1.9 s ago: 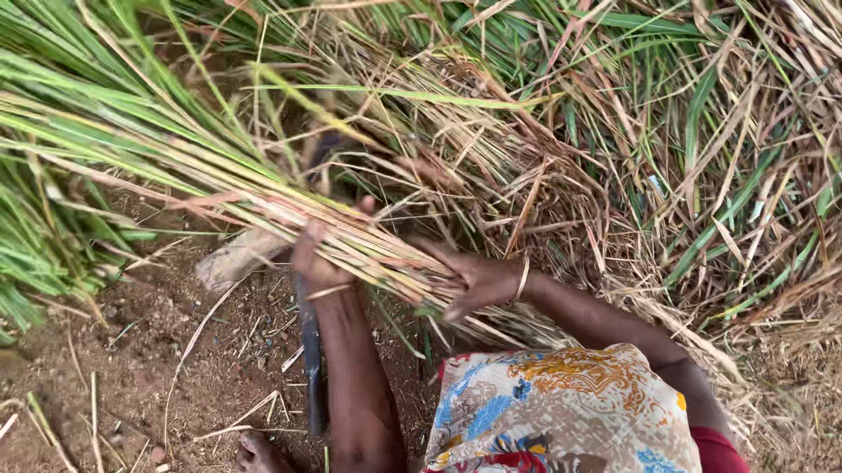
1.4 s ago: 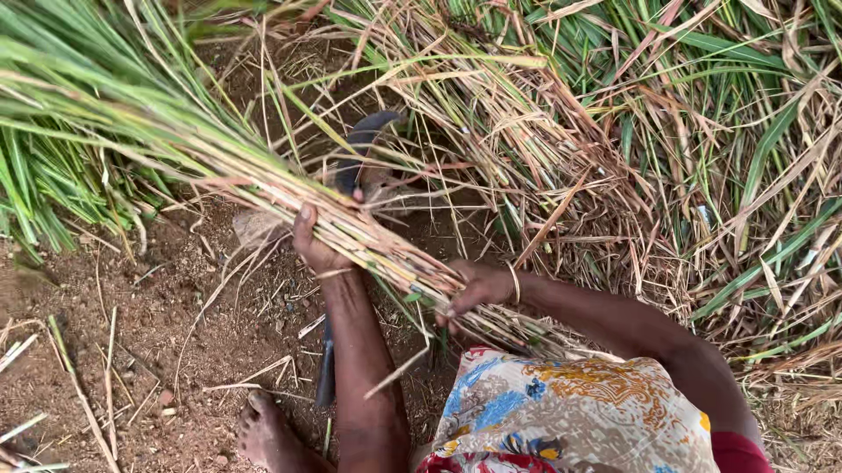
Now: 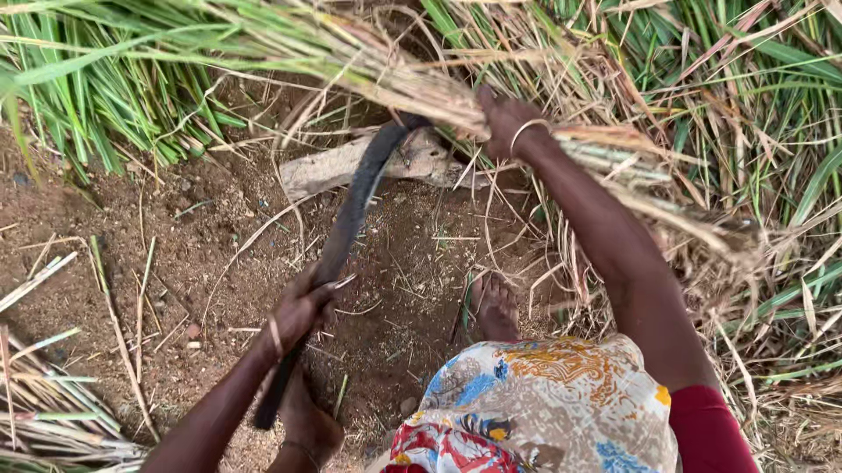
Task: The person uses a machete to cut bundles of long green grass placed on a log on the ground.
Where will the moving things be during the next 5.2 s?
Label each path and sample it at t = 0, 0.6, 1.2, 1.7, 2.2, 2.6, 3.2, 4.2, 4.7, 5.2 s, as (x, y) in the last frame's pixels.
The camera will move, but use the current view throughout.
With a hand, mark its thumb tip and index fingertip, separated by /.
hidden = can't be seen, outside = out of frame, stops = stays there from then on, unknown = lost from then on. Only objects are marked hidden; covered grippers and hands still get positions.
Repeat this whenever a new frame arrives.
curved machete: (349, 217) (376, 152) (337, 158) (319, 138) (252, 130) (362, 129) (361, 133) (379, 185) (313, 161) (366, 197)
bundle of long green grass: (349, 63) (295, 110) (296, 110) (298, 108) (303, 119) (300, 110) (293, 113) (299, 117) (291, 116) (292, 114)
left hand: (326, 286)/(332, 283) (341, 261)/(340, 258) (338, 256)/(332, 236) (340, 245)/(343, 242) (320, 222)/(321, 217) (350, 259)/(348, 245) (350, 256)/(346, 240) (353, 268)/(362, 276) (335, 254)/(339, 247) (358, 272)/(360, 265)
right hand: (501, 151)/(485, 98) (443, 201)/(439, 160) (443, 200)/(439, 161) (442, 204)/(441, 153) (447, 204)/(439, 170) (447, 197)/(431, 140) (446, 206)/(437, 162) (451, 209)/(445, 174) (454, 201)/(445, 165) (459, 200)/(447, 171)

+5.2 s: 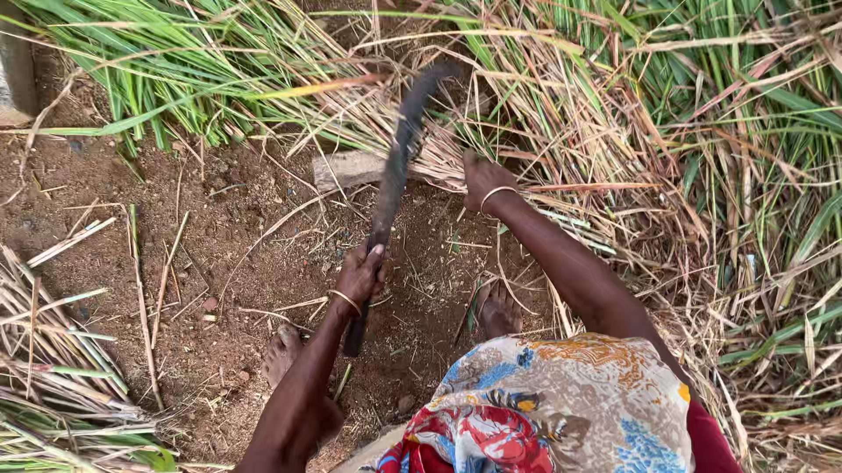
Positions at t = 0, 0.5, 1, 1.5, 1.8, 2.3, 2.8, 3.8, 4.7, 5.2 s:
curved machete: (393, 184) (396, 190) (325, 114) (392, 113) (400, 180) (358, 101) (410, 107) (430, 159) (439, 126) (458, 162)
bundle of long green grass: (335, 99) (342, 100) (356, 118) (344, 104) (344, 106) (332, 101) (334, 100) (310, 76) stops
bunch of dry straw-colored stalks: hidden hidden hidden hidden hidden hidden hidden (611, 198) (621, 186) (641, 210)
left hand: (376, 254)/(378, 248) (371, 237)/(372, 241) (368, 220)/(368, 215) (379, 226)/(382, 225) (373, 231)/(372, 232) (374, 205)/(374, 202) (385, 217)/(388, 215) (392, 230)/(393, 233) (412, 219)/(410, 216) (406, 230)/(402, 240)
right hand: (479, 199)/(471, 171) (477, 200)/(472, 174) (476, 204)/(471, 173) (485, 199)/(476, 169) (484, 208)/(477, 179) (490, 202)/(476, 180) (492, 203)/(482, 174) (507, 207)/(498, 161) (531, 174)/(517, 155) (542, 190)/(525, 171)

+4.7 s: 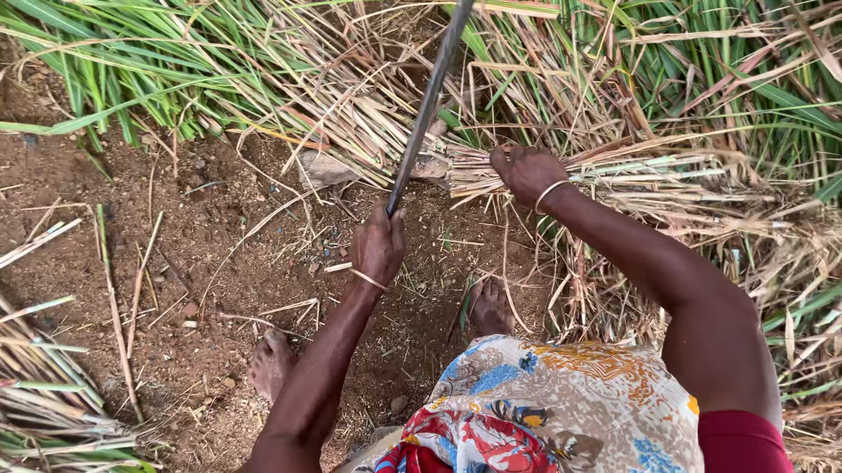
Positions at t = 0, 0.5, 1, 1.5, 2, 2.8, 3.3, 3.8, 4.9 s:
curved machete: (424, 121) (442, 158) (429, 180) (384, 214) (375, 200) stops
bundle of long green grass: (303, 85) (303, 85) (303, 85) (303, 85) (303, 85) (303, 85) (303, 85) (262, 47) outside
bunch of dry straw-colored stalks: (605, 181) (625, 205) (641, 211) (468, 96) outside outside outside outside hidden
left hand: (397, 216)/(396, 213) (392, 228)/(387, 238) (380, 241)/(376, 233) (510, 216)/(447, 118) outside (37, 338)/(0, 338) (175, 212)/(155, 174) (297, 114)/(265, 130) (406, 91)/(406, 68)
right hand: (517, 170)/(503, 150) (528, 186)/(511, 167) (546, 195)/(543, 188) (431, 119)/(433, 23) outside (178, 272)/(160, 220) (330, 127)/(334, 80) (350, 42)/(390, 19) outside

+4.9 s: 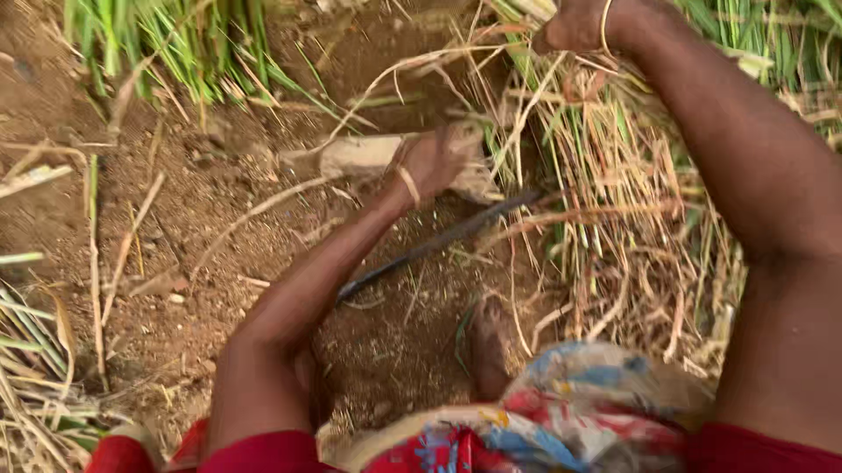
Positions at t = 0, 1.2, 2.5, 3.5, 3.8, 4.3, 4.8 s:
curved machete: (441, 240) (408, 152) (432, 165) (409, 122) (459, 167) (460, 170) (431, 128)
bundle of long green grass: (546, 20) (355, 123) (358, 106) (335, 104) (384, 110) (375, 111) (354, 111)
left hand: (472, 151)/(472, 127) (356, 233)/(352, 229) (387, 247)/(389, 251) (428, 209)/(422, 205) (416, 243)/(416, 231) (414, 244)/(409, 239) (431, 227)/(429, 226)
right hand: (531, 72)/outside (543, 231)/(537, 191) (530, 207)/(524, 167) (531, 205)/(526, 165) (536, 189)/(530, 159) (535, 199)/(523, 170) (534, 206)/(523, 171)

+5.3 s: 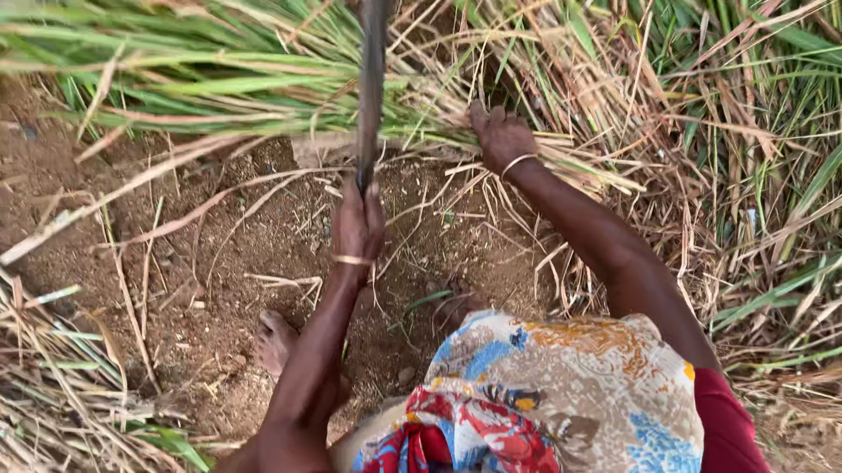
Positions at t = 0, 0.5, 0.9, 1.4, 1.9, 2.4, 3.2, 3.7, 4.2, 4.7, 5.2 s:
curved machete: (370, 99) (399, 129) (390, 142) (348, 104) (388, 122) (397, 145) (395, 150) (341, 79) (365, 115) (391, 153) (395, 153)
bundle of long green grass: (270, 81) (279, 87) (265, 97) (256, 98) (245, 88) (244, 92) (252, 105) (232, 109) (230, 110) (225, 108) (198, 119)
left hand: (371, 188)/(373, 187) (377, 217)/(377, 221) (376, 212)/(375, 208) (365, 193)/(368, 193) (374, 225)/(370, 214) (367, 243)/(365, 236) (363, 234)/(361, 222) (367, 180)/(364, 176) (364, 210)/(365, 205) (369, 237)/(367, 224) (364, 232)/(363, 225)
right hand: (496, 152)/(477, 111) (494, 145)/(473, 110) (494, 147)/(473, 126) (492, 149)/(471, 119) (494, 154)/(477, 125) (494, 159)/(473, 131) (494, 155)/(470, 130) (494, 159)/(472, 138) (498, 164)/(474, 129) (493, 176)/(479, 130) (499, 168)/(477, 150)

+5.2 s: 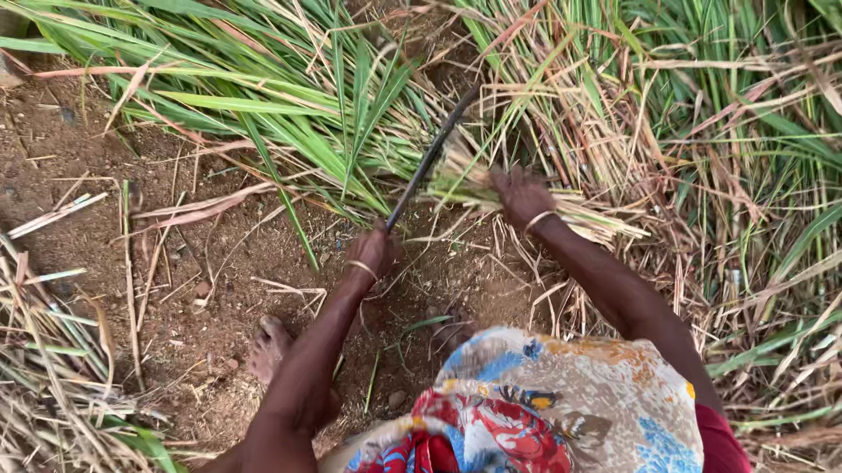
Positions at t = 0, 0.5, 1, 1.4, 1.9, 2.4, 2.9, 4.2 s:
curved machete: (425, 164) (407, 191) stops
bundle of long green grass: (270, 99) (270, 99) (270, 99) (270, 99) (270, 99) (270, 99) (221, 8) outside
bunch of short green-yellow stalks: (533, 204) (570, 166) (380, 198) outside outside outside stops
left hand: (385, 235)/(383, 229) (442, 230)/(407, 198) (418, 252)/(397, 199) (29, 334)/outside outside (233, 206)/(224, 209) (309, 59)/(291, 78) (357, 126)/(340, 98)
right hand: (520, 191)/(501, 172) (558, 190)/(597, 135) (418, 192)/(405, 168) (353, 255)/(332, 230) (403, 215)/(387, 200) (407, 84)/(435, 43) (328, 102)/(325, 53) (382, 169)/(382, 115)

